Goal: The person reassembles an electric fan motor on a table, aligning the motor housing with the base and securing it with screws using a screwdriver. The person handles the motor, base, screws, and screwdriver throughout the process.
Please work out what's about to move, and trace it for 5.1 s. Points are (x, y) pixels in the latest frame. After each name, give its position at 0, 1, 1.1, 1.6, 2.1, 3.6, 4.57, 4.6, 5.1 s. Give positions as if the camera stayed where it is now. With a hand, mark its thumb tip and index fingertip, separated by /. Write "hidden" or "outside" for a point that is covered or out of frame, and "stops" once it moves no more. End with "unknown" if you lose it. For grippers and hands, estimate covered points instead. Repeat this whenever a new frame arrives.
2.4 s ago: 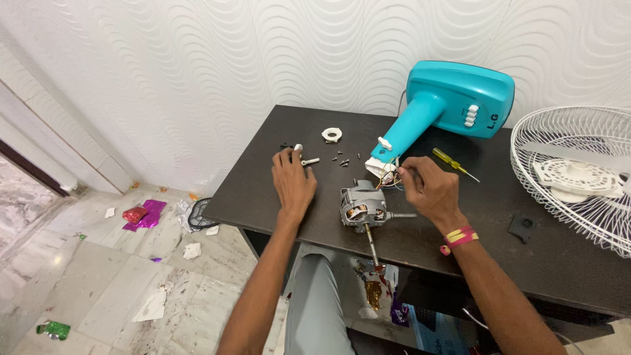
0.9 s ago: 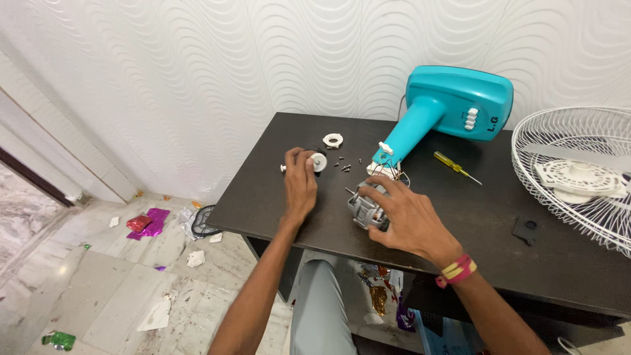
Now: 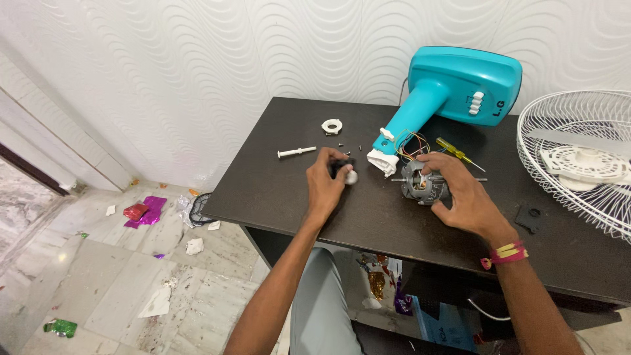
grey metal fan motor: (424, 183) (442, 171) (442, 169) (444, 171) (441, 173) (446, 187) (436, 198) (436, 198) (432, 192)
black gearbox with white gear: (345, 172) (367, 189) (367, 189) (370, 193) (371, 186) (380, 198) (377, 194) stops
left hand: (352, 165)/(344, 157) (359, 190)/(372, 173) (353, 187)/(370, 172) (378, 208)/(377, 180) (375, 198)/(377, 171) (383, 215)/(396, 182) (385, 205)/(389, 176) stops
right hand: (436, 204)/(426, 172) (467, 190)/(443, 164) (472, 185)/(449, 160) (429, 189)/(453, 150) (470, 167)/(462, 152) (433, 207)/(446, 164) (419, 222)/(447, 178) (418, 224)/(446, 178) (437, 219)/(447, 167)

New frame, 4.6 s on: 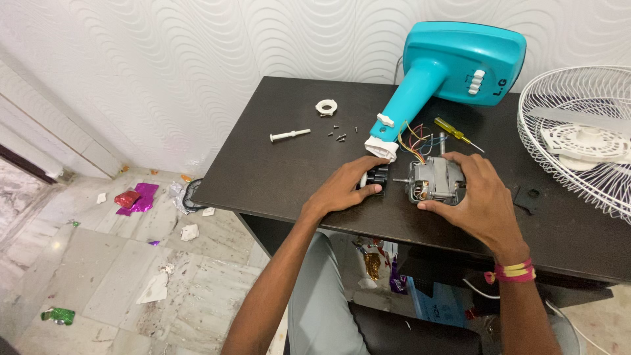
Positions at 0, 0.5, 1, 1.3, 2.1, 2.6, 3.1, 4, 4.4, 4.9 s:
grey metal fan motor: (436, 181) (431, 175) (418, 162) stops
black gearbox with white gear: (375, 178) (376, 178) (372, 173) (372, 169) (371, 163) (374, 172) (373, 167) (368, 167) (367, 173) (369, 177)
left hand: (384, 189)/(387, 160) (381, 192)/(386, 161) (379, 190)/(381, 157) (377, 185)/(380, 151) (375, 180)/(374, 147) (379, 188)/(376, 150) (377, 182)/(372, 145) (374, 181)/(370, 145) (374, 185)/(374, 150) (377, 188)/(375, 157)
right hand: (418, 208)/(447, 160) (437, 203)/(447, 149) (411, 188)/(443, 147) (416, 185)/(447, 145) (423, 185)/(440, 150) (426, 183)/(438, 154) (418, 193)/(437, 153) (405, 188)/(435, 157) (420, 186)/(426, 164) (414, 188)/(418, 166)

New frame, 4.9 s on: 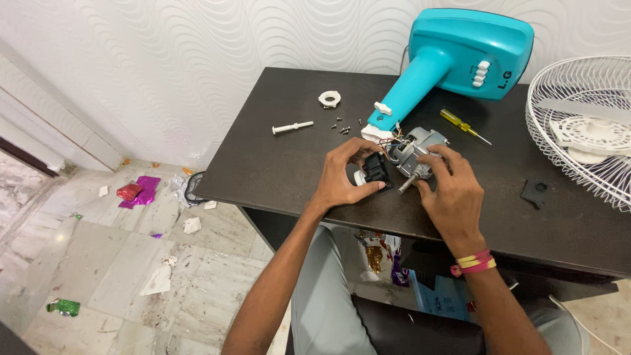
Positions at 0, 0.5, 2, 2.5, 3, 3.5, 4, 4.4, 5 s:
black gearbox with white gear: (372, 172) (374, 179) (379, 174) (378, 176) (378, 177) (385, 185) (406, 198) (406, 202) (418, 194)
left hand: (380, 183)/(377, 151) (382, 189)/(380, 158) (377, 190)/(391, 154) (380, 193)/(387, 153) (376, 194)/(389, 161) (387, 198)/(400, 166) (402, 208)/(415, 174) (402, 209)/(414, 184) (413, 201)/(424, 171)
right hand: (418, 183)/(422, 160) (427, 177)/(434, 145) (427, 177)/(435, 137) (429, 177)/(444, 134) (436, 175)/(447, 137) stops

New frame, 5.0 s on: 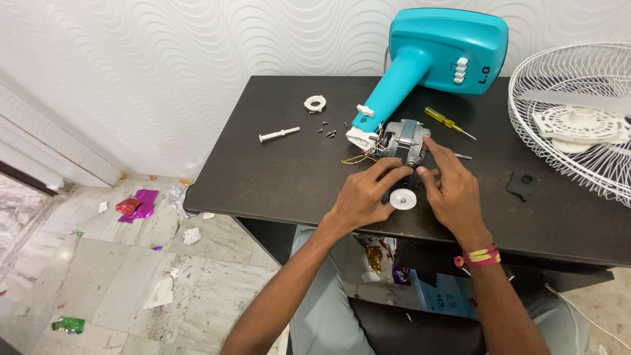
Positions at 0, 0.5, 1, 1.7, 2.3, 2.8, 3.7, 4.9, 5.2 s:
grey metal fan motor: (405, 142) (404, 142) (404, 142) (404, 145) (419, 155) (417, 152) (414, 144) (408, 155) (409, 153)
black gearbox with white gear: (402, 192) (403, 196) (401, 198) (353, 152) (365, 161) (368, 165) (384, 182) (375, 176) (373, 174)
left hand: (399, 200)/(407, 170) (396, 195)/(415, 176) (390, 199)/(410, 176) (372, 160)/(344, 131) (377, 163)/(371, 151) (376, 164)/(374, 157) (395, 189)/(396, 172) (389, 189)/(376, 156) (387, 185)/(371, 156)
right hand: (417, 170)/(425, 136) (418, 167)/(425, 136) (421, 172)/(425, 137) (389, 190)/(417, 138) (453, 151)/(455, 126) (449, 168)/(453, 160) (392, 113)/(393, 109) (412, 91)/(405, 103) (403, 148)/(401, 142)

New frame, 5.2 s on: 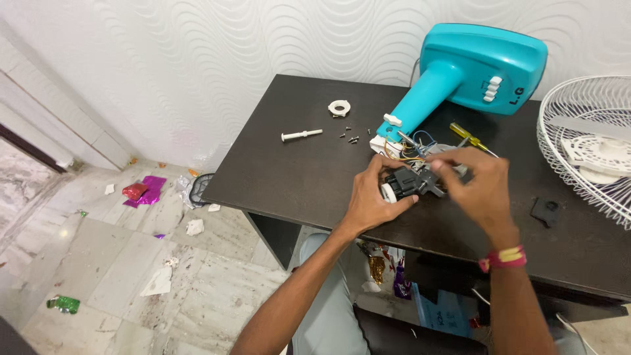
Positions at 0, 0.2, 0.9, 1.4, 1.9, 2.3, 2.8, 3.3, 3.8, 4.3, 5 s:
left hand: (414, 198)/(399, 166) (412, 199)/(398, 166) (401, 206)/(399, 179) (402, 208)/(395, 177) (414, 206)/(403, 175) (406, 204)/(396, 175) (412, 202)/(402, 171) (414, 199)/(407, 166) (411, 196)/(407, 163) (418, 195)/(404, 168) (405, 192)/(396, 164)
right hand: (436, 161)/(433, 156) (439, 180)/(431, 168) (438, 198)/(435, 158) (436, 200)/(435, 158) (426, 201)/(434, 158) (423, 201)/(435, 158) (430, 199)/(434, 161) (440, 202)/(436, 160) (417, 205)/(436, 157) (429, 202)/(436, 156) (433, 204)/(438, 154)

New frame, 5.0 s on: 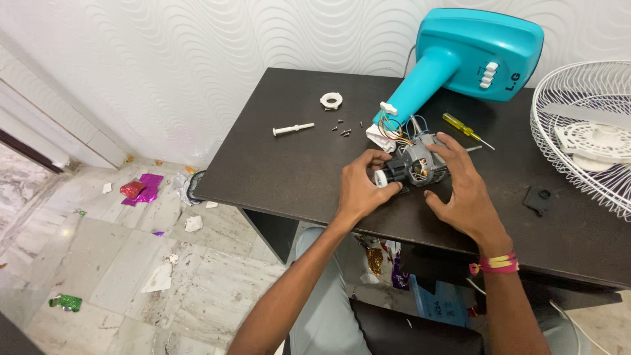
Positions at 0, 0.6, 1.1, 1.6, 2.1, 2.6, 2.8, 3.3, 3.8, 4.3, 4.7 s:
black gearbox with white gear: (391, 174) (391, 179) (382, 179) (374, 174) (379, 166) (381, 168) (389, 168) stops
left hand: (397, 185)/(388, 156) (401, 192)/(390, 159) (397, 197)/(383, 166) (392, 194)/(378, 151) (392, 182)/(373, 149) (395, 183)/(375, 149) (404, 183)/(382, 147) (413, 191)/(390, 150) (412, 187)/(388, 158) (408, 188)/(387, 152) (405, 189)/(389, 150)

